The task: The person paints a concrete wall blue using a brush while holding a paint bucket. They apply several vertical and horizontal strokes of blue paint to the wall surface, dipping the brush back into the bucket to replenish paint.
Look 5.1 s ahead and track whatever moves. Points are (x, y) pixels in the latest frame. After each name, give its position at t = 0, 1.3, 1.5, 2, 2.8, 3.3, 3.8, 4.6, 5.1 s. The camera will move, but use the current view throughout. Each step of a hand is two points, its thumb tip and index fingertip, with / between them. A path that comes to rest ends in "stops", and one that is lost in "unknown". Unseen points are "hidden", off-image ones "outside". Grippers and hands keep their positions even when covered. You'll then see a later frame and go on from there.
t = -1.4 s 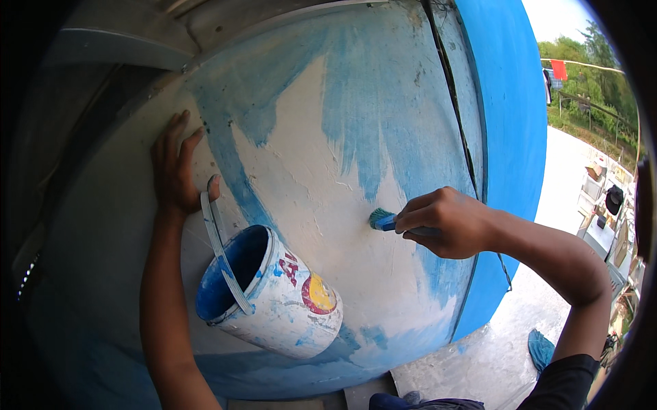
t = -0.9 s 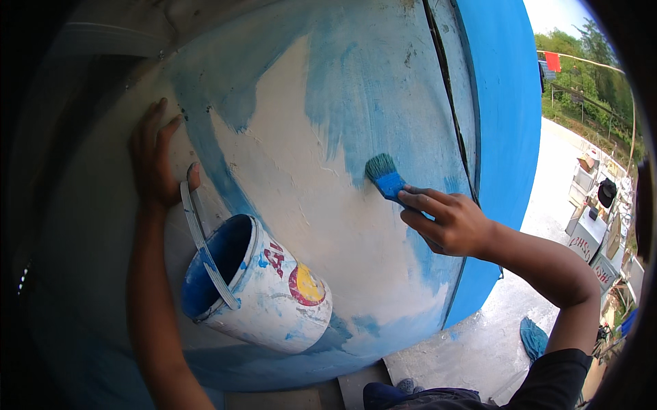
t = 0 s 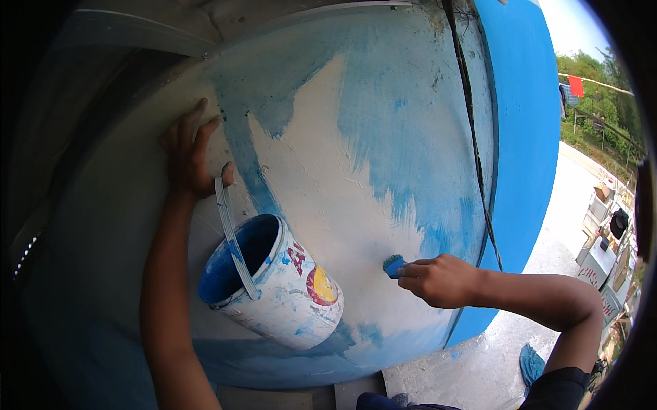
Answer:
blue paintbrush: (401, 270) (359, 216) (356, 246) (351, 113) (325, 163) (355, 30) (312, 122) (305, 89) (297, 160)
right hand: (416, 279)/(408, 276) (378, 240)/(368, 231) (372, 256)/(364, 250) (370, 140)/(355, 130) (352, 191)/(332, 181) (368, 45)/(360, 38) (322, 119)/(313, 115) (311, 85)/(304, 81) (306, 162)/(292, 162)

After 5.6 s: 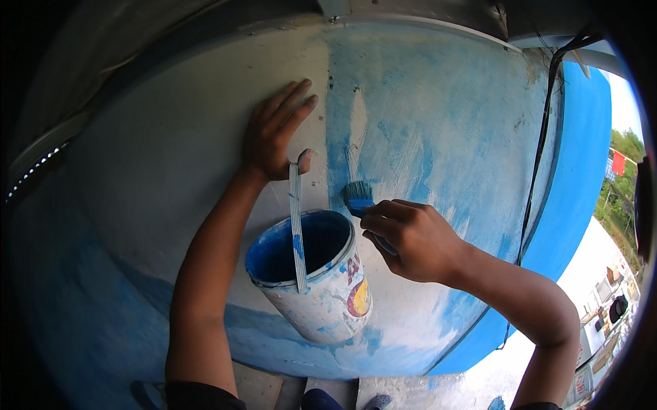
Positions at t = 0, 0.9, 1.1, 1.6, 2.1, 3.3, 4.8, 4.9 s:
white paint bucket: (311, 275) (312, 281) (311, 280) (309, 280) (311, 279) (309, 278) (366, 330) (372, 348)
blue paintbrush: (365, 212) (369, 138) (381, 82) (373, 154) (378, 146) (422, 150) (432, 267) (425, 291)
left hand: (314, 147)/(313, 98) (315, 154)/(311, 100) (312, 153)/(311, 97) (315, 153)/(310, 96) (314, 151)/(311, 97) (312, 152)/(310, 96) (356, 271)/(356, 252) (371, 297)/(368, 289)
right hand: (377, 234)/(367, 222) (381, 136)/(365, 135) (395, 104)/(384, 92) (376, 156)/(371, 145) (387, 149)/(380, 136) (435, 165)/(428, 153) (434, 294)/(429, 289) (429, 314)/(425, 309)

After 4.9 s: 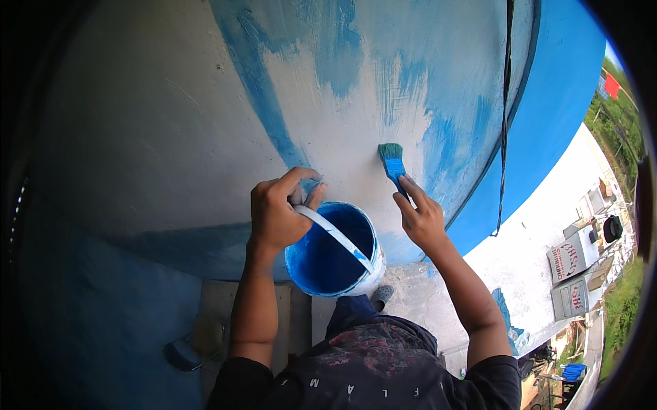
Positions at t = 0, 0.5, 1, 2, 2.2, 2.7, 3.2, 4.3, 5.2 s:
white paint bucket: (334, 250) (376, 284) (368, 280) (388, 289) (388, 290) (383, 277) (383, 277) (377, 279) (351, 261)
blue paintbrush: (396, 173) (429, 279) (390, 284) (388, 278) (388, 282) (402, 267) (404, 267) (408, 275) (440, 219)
left hand: (322, 188)/(315, 179) (377, 274)/(381, 256) (341, 273)/(341, 266) (365, 275)/(360, 285) (365, 275)/(360, 286) (363, 274)/(358, 277) (365, 275)/(361, 272) (351, 264)/(351, 276) (333, 241)/(334, 226)
right hand: (406, 201)/(399, 195) (446, 274)/(445, 271) (391, 287)/(389, 282) (386, 293)/(379, 283) (385, 288)/(382, 281) (402, 278)/(402, 268) (402, 273)/(406, 266) (410, 278)/(411, 274) (457, 226)/(452, 228)

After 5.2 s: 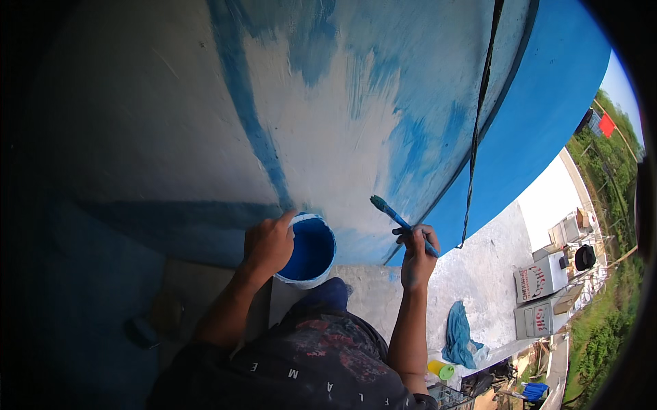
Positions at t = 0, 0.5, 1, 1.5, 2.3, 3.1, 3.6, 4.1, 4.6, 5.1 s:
white paint bucket: (305, 250) (256, 209) (238, 200) (241, 195) hidden (244, 186) (242, 186) (244, 186) (246, 187) (247, 190)
blue paintbrush: (398, 219) (394, 146) (386, 167) (369, 163) (370, 118) (350, 88) (340, 122) (347, 149) (371, 163) (371, 170)
left hand: (289, 228)/(292, 214) (220, 136)/(221, 120) (230, 104)/(207, 66) (239, 103)/(213, 66) unknown
right hand: (415, 229)/(410, 230) (395, 166)/(401, 150) (386, 177)/(391, 162) (369, 178)/(374, 162) (366, 143)/(374, 119) (347, 119)/(352, 94) (338, 143)/(341, 127) (347, 165)/(352, 147) (372, 174)/(377, 161) (369, 184)/(374, 168)

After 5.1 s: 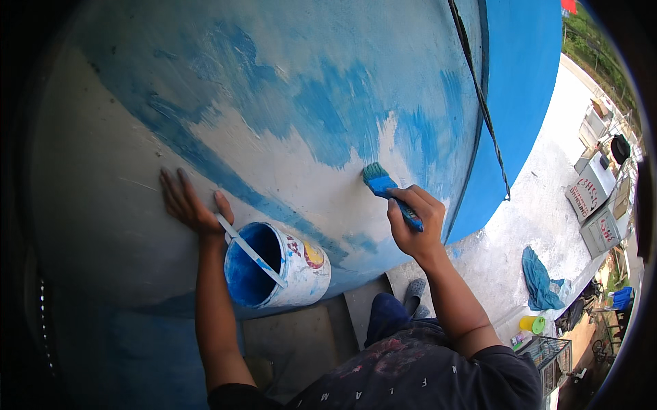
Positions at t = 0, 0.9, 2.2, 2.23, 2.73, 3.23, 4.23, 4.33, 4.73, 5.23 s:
white paint bucket: (277, 266) (279, 265) hidden hidden (282, 264) (282, 265) (283, 265) (282, 265) (281, 264) (343, 280)
blue paintbrush: (388, 192) (406, 176) (416, 187) (417, 191) (427, 185) (423, 199) (421, 193) (420, 190) (423, 219) (467, 252)
right hand: (393, 206)/(390, 189) (413, 188)/(410, 173) (423, 199)/(422, 185) (426, 200)/(424, 187) (431, 201)/(431, 187) (424, 205)/(423, 196) (426, 214)/(425, 194) (424, 213)/(423, 191) (425, 218)/(423, 212) (474, 245)/(468, 248)

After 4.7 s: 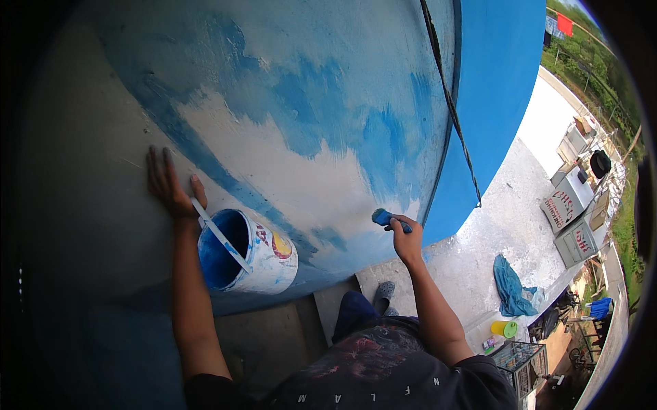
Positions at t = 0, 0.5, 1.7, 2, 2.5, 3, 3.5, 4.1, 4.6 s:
white paint bucket: (247, 253) (306, 271) (411, 296) (409, 301) (405, 305) (407, 300) (414, 301) (407, 312) (415, 311)
blue paintbrush: (390, 220) (430, 250) (430, 315) (432, 322) (429, 326) (430, 320) (437, 320) (408, 302) (408, 303)
left hand: (192, 174)/(165, 147) (263, 222)/(254, 214) (391, 303)/(394, 298) (374, 306)/(388, 293) (361, 312)/(388, 271) (381, 291)/(381, 276) (392, 298)/(392, 287) (386, 307)/(388, 293) (391, 311)/(393, 293)
right hand: (392, 219)/(390, 214) (437, 244)/(432, 247) (422, 315)/(427, 315) (423, 323)/(425, 320) (422, 327)/(423, 322) (422, 322)/(424, 317) (425, 321)/(430, 320) (403, 302)/(406, 295) (405, 308)/(404, 298)

